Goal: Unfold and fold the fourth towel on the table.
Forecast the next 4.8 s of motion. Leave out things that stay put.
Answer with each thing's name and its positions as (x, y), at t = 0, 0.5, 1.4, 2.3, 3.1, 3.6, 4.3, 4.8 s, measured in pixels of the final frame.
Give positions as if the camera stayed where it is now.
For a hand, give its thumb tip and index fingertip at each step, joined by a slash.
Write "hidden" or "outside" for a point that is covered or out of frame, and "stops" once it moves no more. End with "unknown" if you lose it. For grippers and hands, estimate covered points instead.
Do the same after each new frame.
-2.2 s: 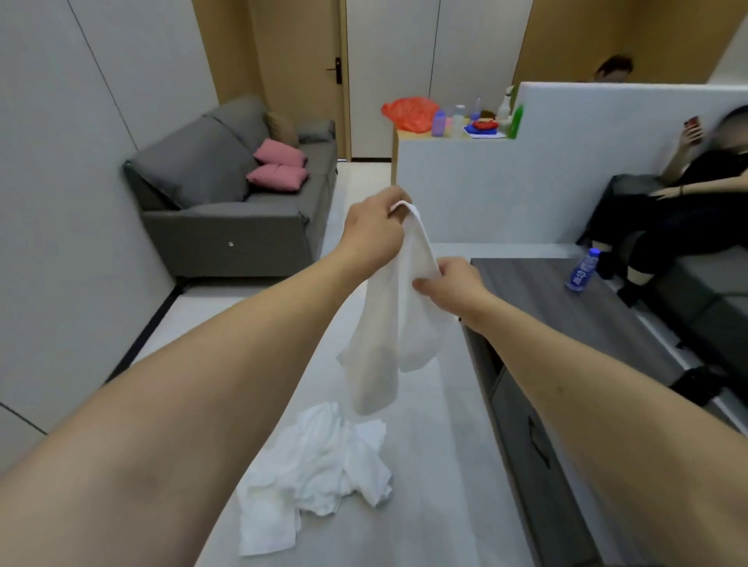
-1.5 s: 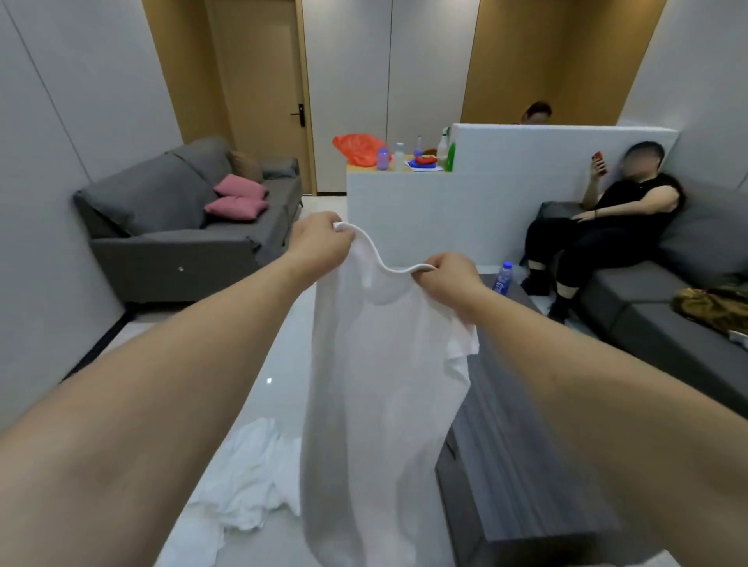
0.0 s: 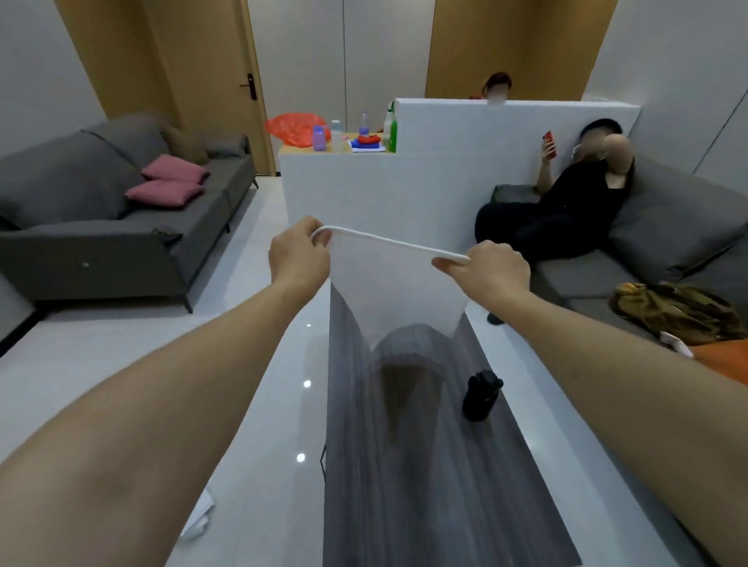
white towel: (395, 286) (408, 394) (390, 523) (402, 455) (401, 468) stops
left hand: (320, 228)/(325, 237) (325, 416)/(334, 423) (304, 538)/(305, 543) (349, 393)/(346, 400) (349, 432)/(339, 439) (344, 427)/(343, 436) (342, 429)/(338, 437) (343, 460)/(339, 483)
right hand: (431, 254)/(473, 278) (484, 447)/(474, 450) (481, 548)/(481, 562) (445, 398)/(451, 403) (444, 426)/(454, 429) (443, 412)/(447, 418) (443, 416)/(450, 421) (447, 469)/(459, 481)

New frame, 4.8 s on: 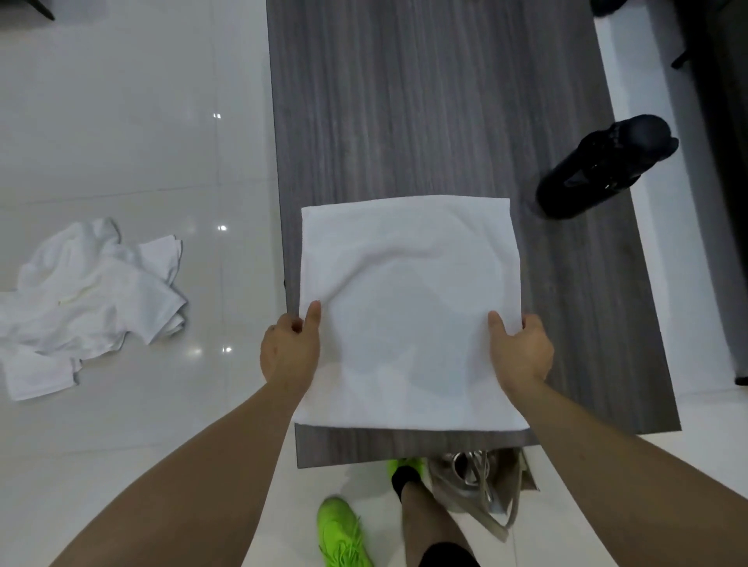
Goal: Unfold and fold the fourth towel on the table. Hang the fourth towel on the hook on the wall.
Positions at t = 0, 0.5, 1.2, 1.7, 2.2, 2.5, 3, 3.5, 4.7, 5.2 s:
white towel: (409, 313) (407, 339) (403, 377) (404, 346) outside (419, 142) (405, 343) (405, 334) hidden hidden
left hand: (310, 303)/(306, 334) (301, 406)/(302, 431) (295, 482)/(289, 474) (251, 308)/(255, 276) outside (79, 122)/(86, 119) (305, 451)/(306, 448) (378, 480)/(369, 450) unknown
right hand: (496, 310)/(511, 322) (514, 403)/(510, 432) (503, 477)/(509, 468) (551, 308)/(570, 283) outside outside (522, 452)/(512, 443) (439, 482)/(422, 452) unknown

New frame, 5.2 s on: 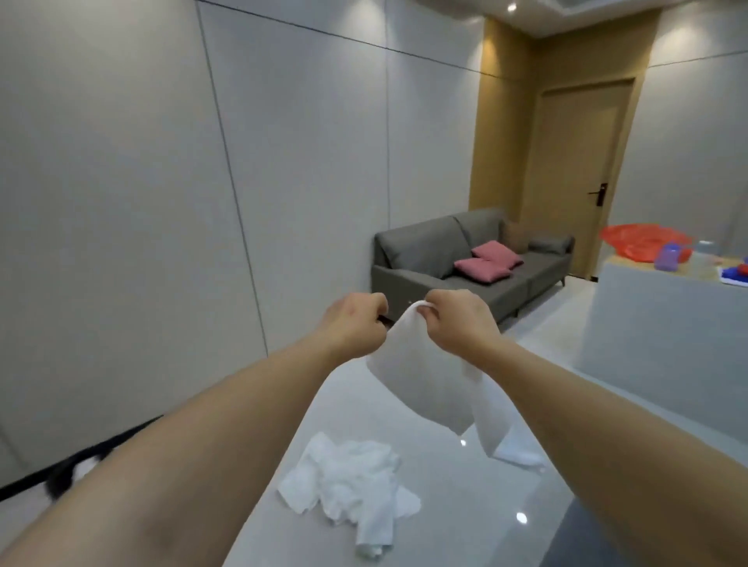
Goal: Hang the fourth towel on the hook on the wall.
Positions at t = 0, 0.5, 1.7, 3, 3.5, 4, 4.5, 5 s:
white towel: (444, 380) (117, 409) hidden hidden hidden hidden hidden hidden
left hand: (374, 320)/(386, 315) outside unknown
right hand: (423, 305)/(434, 319) (43, 289)/(64, 304) unknown

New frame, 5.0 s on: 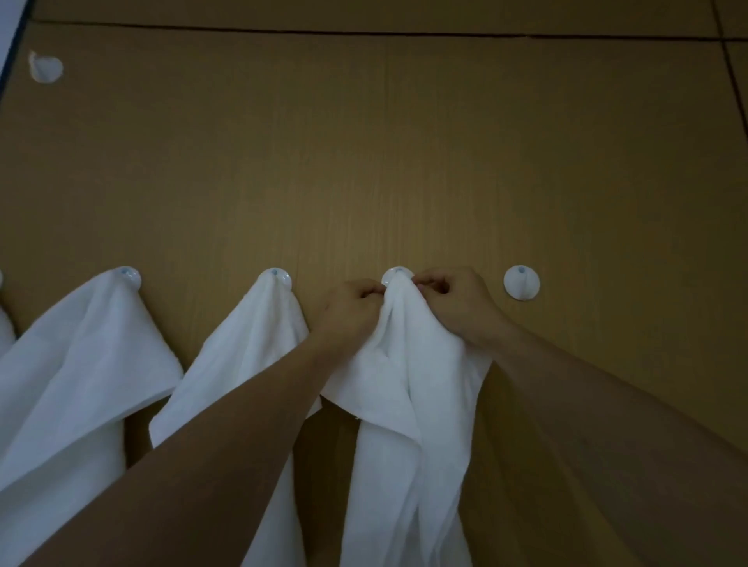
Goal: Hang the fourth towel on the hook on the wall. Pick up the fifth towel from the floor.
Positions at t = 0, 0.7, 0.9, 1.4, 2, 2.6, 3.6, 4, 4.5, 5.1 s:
white towel: (409, 415) (407, 453) (408, 463) (425, 498) hidden hidden hidden hidden hidden hidden
left hand: (381, 290)/(394, 294) (382, 307)/(380, 321) (381, 318)/(374, 320) (327, 376)/(317, 360) unknown
right hand: (418, 285)/(405, 285) (416, 324)/(430, 356) (432, 333)/(445, 360) (356, 399)/(371, 367) unknown

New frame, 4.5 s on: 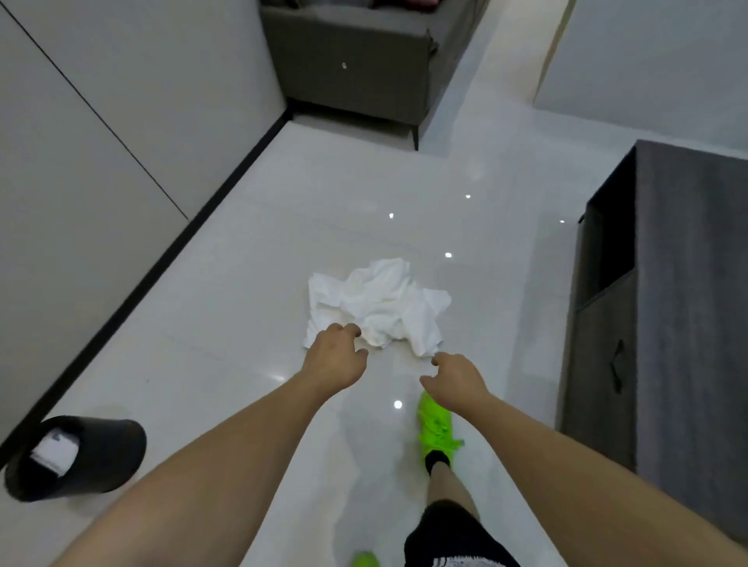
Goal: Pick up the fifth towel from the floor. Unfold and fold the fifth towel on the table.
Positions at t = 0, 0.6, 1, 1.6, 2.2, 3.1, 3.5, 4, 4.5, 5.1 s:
white towel: hidden (374, 312) (374, 312) (373, 317) (366, 282) (414, 39) outside (485, 25) (544, 117) outside
left hand: (360, 348)/(355, 331) (351, 296)/(343, 295) (335, 310)/(332, 312) (342, 342)/(340, 343) (350, 288)/(347, 289) outside outside outside outside unknown
right hand: (426, 379)/(435, 370) (395, 304)/(403, 306) (360, 320)/(366, 322) (362, 339)/(367, 340) (378, 291)/(378, 294) outside outside outside outside unknown

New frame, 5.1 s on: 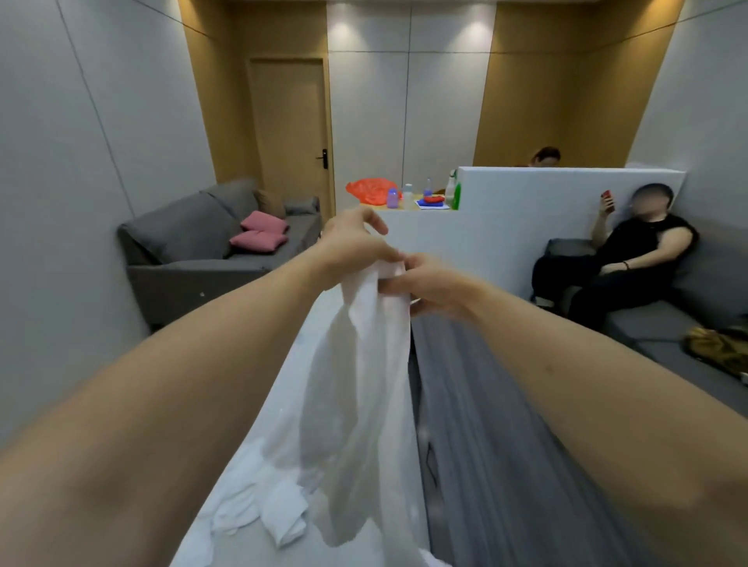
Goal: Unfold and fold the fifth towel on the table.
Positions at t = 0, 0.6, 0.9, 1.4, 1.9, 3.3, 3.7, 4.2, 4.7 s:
white towel: (362, 403) (492, 353) (492, 301) (487, 308) (509, 314) (548, 498) (563, 488) (522, 454) (503, 478)
left hand: (406, 252)/(387, 233) (484, 319)/(482, 310) (457, 265)/(460, 274) (467, 245)/(455, 259) (467, 236)/(462, 241) (503, 550)/(500, 546) (523, 482)/(512, 484) (481, 407)/(471, 412) (455, 445)/(438, 437)
right hand: (378, 291)/(375, 283) (489, 257)/(485, 262) (515, 246)/(510, 244) (512, 268)/(508, 274) (537, 225)/(536, 227) (639, 535)/(636, 543) (634, 501)/(628, 508) (560, 424)/(556, 427) (537, 450)/(549, 453)

